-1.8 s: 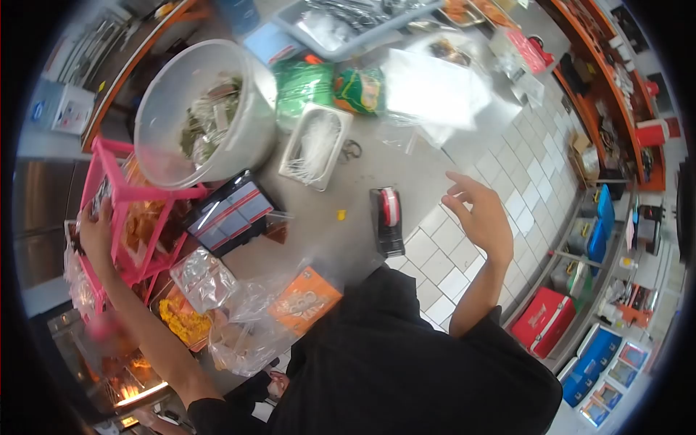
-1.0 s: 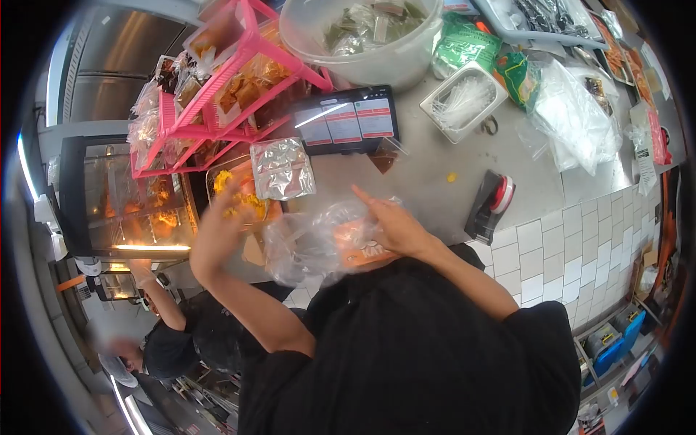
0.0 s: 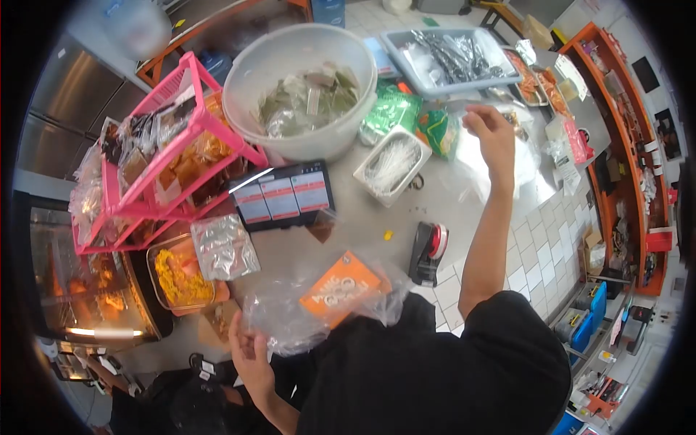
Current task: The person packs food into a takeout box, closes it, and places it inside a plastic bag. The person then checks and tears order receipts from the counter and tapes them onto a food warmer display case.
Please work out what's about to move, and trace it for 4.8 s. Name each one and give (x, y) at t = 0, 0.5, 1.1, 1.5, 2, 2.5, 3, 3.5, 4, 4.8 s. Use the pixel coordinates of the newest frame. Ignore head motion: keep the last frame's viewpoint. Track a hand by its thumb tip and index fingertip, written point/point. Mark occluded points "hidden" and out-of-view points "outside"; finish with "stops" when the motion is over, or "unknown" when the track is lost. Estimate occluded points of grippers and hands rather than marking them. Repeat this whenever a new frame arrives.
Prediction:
orange takeout box: (343, 289) (343, 289) (343, 289) (343, 289) (343, 289) (343, 289) (343, 289) (343, 289) (306, 293) (353, 298)
clear plastic bag: (315, 302) (328, 295) (344, 270) (356, 276) (346, 282) (341, 329) (333, 324) (323, 325) (313, 308) (333, 323)
plastic-wrapped black cutlery: hidden hidden (466, 57) (479, 69) (494, 67) (479, 203) hidden hidden hidden hidden
left hand: (262, 335)/(238, 314) (246, 331)/(240, 319) (325, 274)/(318, 264) (329, 270)/(322, 262) (313, 284)/(298, 274) (306, 320)/(301, 306) (276, 354)/(270, 338) (292, 368)/(237, 351) (331, 308)/(311, 289) (362, 307)/(339, 271)
right hand: (469, 114)/(468, 109) (455, 74)/(466, 68) (458, 71)/(469, 73) (462, 70)/(466, 78) (477, 75)/(479, 72) (469, 217)/(463, 222) (363, 302)/(362, 294) (426, 295)/(393, 243) (330, 283)/(318, 262) (326, 317)/(316, 305)

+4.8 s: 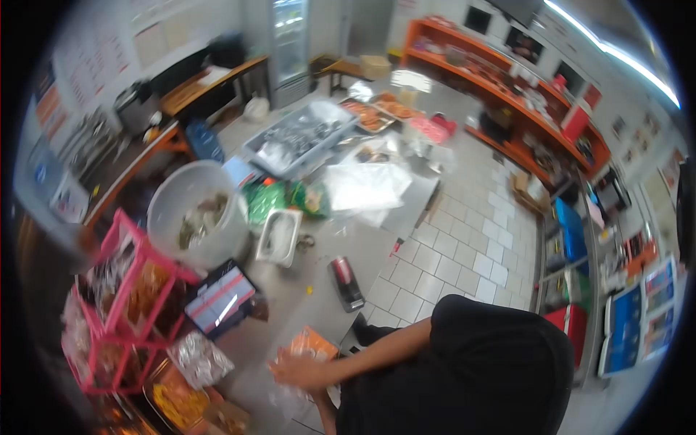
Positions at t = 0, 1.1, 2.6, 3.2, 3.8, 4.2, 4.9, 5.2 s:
orange takeout box: (311, 348) (416, 254) (318, 324) (301, 325) (299, 337) (295, 333) (296, 342) (296, 342)
clear plastic bag: (298, 368) (425, 254) (317, 342) (323, 332) (286, 362) (287, 359) stops
left hand: (306, 340)/(280, 325) (431, 238)/(400, 234) (320, 345)/(309, 339) (315, 348)/(309, 347) (291, 352)/(288, 352) (293, 349)/(293, 348) (300, 346)/(294, 345) (300, 346)/(294, 345)
right hand: (299, 372)/(283, 364) (450, 228)/(452, 214) (275, 210)/(274, 206) (326, 322)/(316, 324) (315, 353)/(302, 358) (315, 347)/(310, 353) (302, 338)/(302, 337) (301, 338)/(300, 337)

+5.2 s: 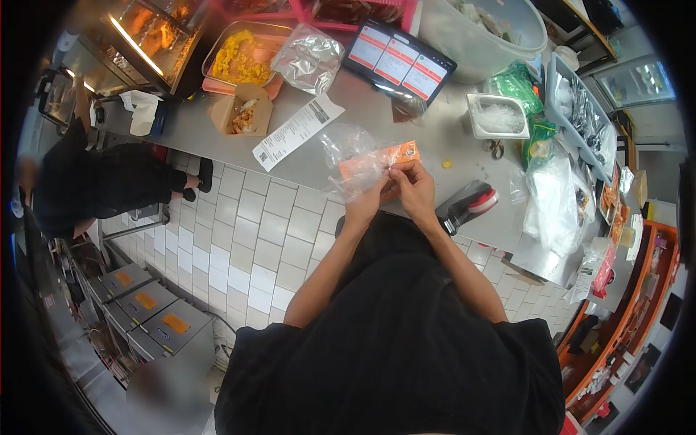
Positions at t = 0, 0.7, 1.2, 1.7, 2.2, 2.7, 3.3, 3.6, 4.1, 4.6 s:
orange takeout box: (381, 164) (397, 168) (389, 163) (382, 167) stops
long receipt with torn top: (298, 132) (298, 132) (298, 132) (304, 124) (265, 151) (258, 202) (416, 247) (432, 253) (433, 259) (335, 186)
left hand: (384, 172)/(381, 164) (380, 162)/(375, 162) (375, 178)/(363, 158) (298, 132)/(291, 117) (301, 148)/(295, 124) (275, 195)/(278, 179) (443, 254)/(447, 250) (465, 253)/(457, 246) (435, 239)/(428, 223) (316, 170)/(311, 163)
right hand: (394, 171)/(394, 169) (402, 200)/(401, 202) (516, 219)/(516, 217) (502, 211)/(504, 211) (444, 226)/(472, 219) (474, 226)/(476, 219) (488, 247)/(486, 246) (445, 294)/(439, 296) (453, 288)/(453, 293) (358, 213)/(366, 211)

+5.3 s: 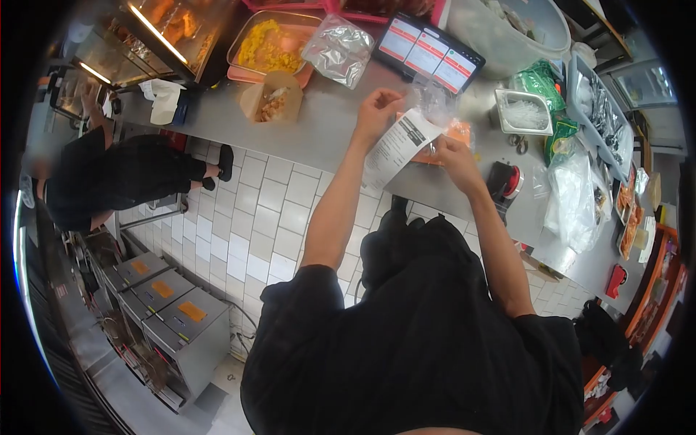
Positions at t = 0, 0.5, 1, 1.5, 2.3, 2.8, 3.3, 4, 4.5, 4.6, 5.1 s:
long receipt with torn top: (400, 147) (423, 159) (424, 159) (424, 160) (361, 217) (269, 213) (217, 198) (207, 105) (225, 108) stops
short printed receipt: hidden hidden hidden hidden hidden (151, 91) (151, 91) (151, 91) (151, 91) (151, 91) (149, 106)
left hand: (402, 103)/(398, 100) (413, 118)/(410, 114) (412, 119)/(408, 115) (407, 124)/(401, 119) (349, 224)/(311, 205) (243, 222)/(222, 203) (194, 193)/(185, 179) (184, 100)/(177, 93) (161, 122)/(160, 117) (151, 122)/(150, 118) (150, 104)/(152, 94)
right hand: (436, 152)/(439, 158) (457, 144)/(448, 129) (461, 139)/(455, 131) (463, 139)/(455, 119) (412, 208)/(419, 202) (278, 228)/(282, 197) (220, 196)/(223, 192) (208, 103)/(217, 85) (224, 93)/(227, 84) (214, 95)/(217, 86) (194, 134)/(198, 125)

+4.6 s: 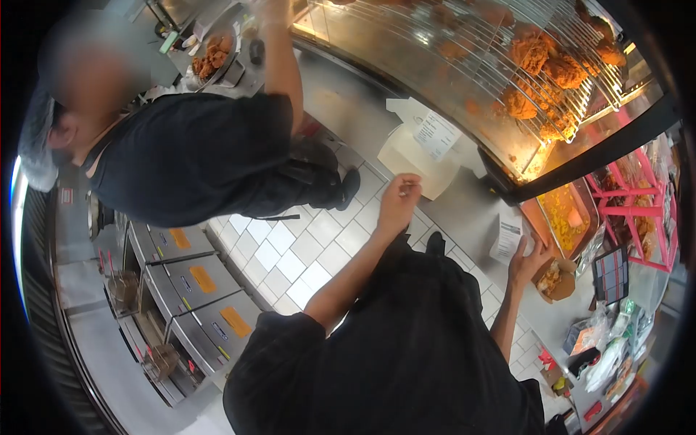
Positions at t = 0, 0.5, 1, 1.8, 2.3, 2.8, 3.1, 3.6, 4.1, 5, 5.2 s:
orange takeout box: (582, 337) (582, 337) (582, 337) (582, 337) (582, 337) (582, 337) (582, 337) (582, 337) (582, 337) (600, 350) (606, 372)
clear plastic bag: (588, 331) (588, 331) (588, 331) (588, 331) (588, 331) (588, 331) (588, 331) (588, 331) (588, 331) (604, 348) (613, 375)
short printed receipt: (436, 136) (459, 188) (558, 352) (587, 391) (573, 393) (562, 392) (564, 395) (558, 397) (583, 355) (595, 374) (604, 394)
left hand: (421, 190)/(419, 180) (450, 174)/(449, 153) (535, 362)/(570, 326) (587, 385)/(594, 379) (574, 387)/(576, 386) (562, 389)/(565, 381) (568, 389)/(570, 379) (567, 377)/(569, 369) (587, 332)/(587, 325) (580, 348)/(582, 336) (596, 359)/(599, 347)
right hand: (526, 238)/(535, 233) (502, 280)/(515, 277) (517, 360)/(525, 359) (578, 397)/(579, 393) (583, 373)/(582, 368) (577, 399)/(574, 398) (553, 405)/(547, 405) (556, 401)/(553, 403) (583, 359)/(578, 361) (605, 358)/(606, 352) (609, 387)/(609, 382)

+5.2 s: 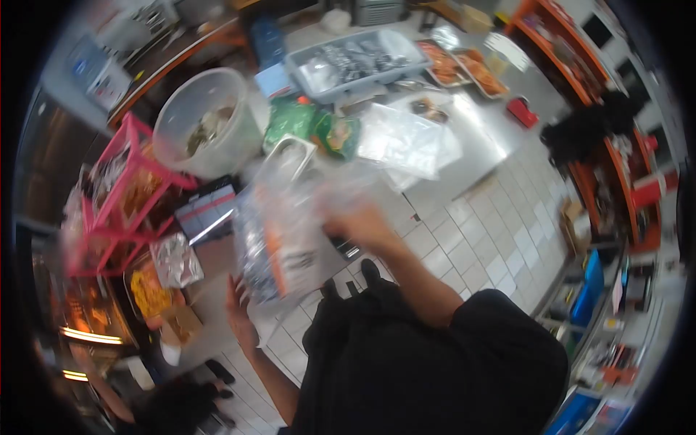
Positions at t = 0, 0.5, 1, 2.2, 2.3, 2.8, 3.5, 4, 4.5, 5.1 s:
clear plastic bag: (285, 228) (474, 128) (444, 143) hidden hidden hidden hidden hidden hidden hidden
long receipt with torn top: (171, 352) (171, 352) (171, 352) (162, 310) (170, 307) (186, 288) (205, 301) (218, 306) (251, 283) (235, 289)
short printed receipt: (300, 266) (469, 141) stops
left hand: (230, 298)/(233, 276) (277, 328)/(280, 319) (179, 369)/(179, 368) (147, 342)/(130, 331) (150, 337)/(134, 325) (144, 320)/(133, 312) (163, 306)/(171, 303) (161, 298)/(167, 294) (187, 293)/(183, 287) (212, 302)/(202, 290)
right hand: (328, 218)/(325, 213) (447, 125)/(448, 116) (392, 178)/(393, 167) (134, 323)/(133, 313) (139, 317)/(141, 309) (162, 310)/(164, 305) (190, 332)/(192, 315) (215, 342)/(221, 339) (251, 304)/(259, 312) (258, 294)/(263, 288)

